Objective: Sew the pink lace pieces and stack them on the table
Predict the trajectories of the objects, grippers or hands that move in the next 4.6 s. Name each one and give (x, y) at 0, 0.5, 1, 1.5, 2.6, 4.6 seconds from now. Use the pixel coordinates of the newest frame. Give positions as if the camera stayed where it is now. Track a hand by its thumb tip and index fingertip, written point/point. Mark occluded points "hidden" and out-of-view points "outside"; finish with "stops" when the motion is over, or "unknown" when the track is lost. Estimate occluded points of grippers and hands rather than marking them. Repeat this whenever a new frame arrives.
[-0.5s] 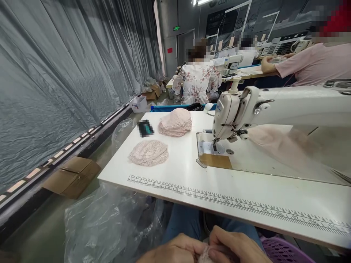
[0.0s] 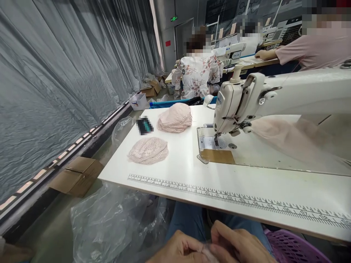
pink lace piece with sheer mesh: (207, 254) outside (197, 262) outside outside outside
left hand: (211, 257)/outside outside (198, 253)/outside outside outside outside

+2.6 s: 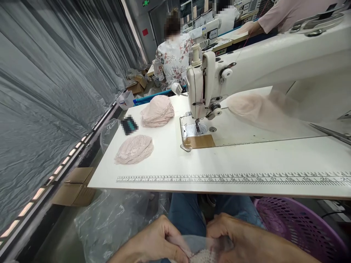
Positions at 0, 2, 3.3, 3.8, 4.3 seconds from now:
left hand: outside/(192, 258) outside/(192, 251) outside outside outside

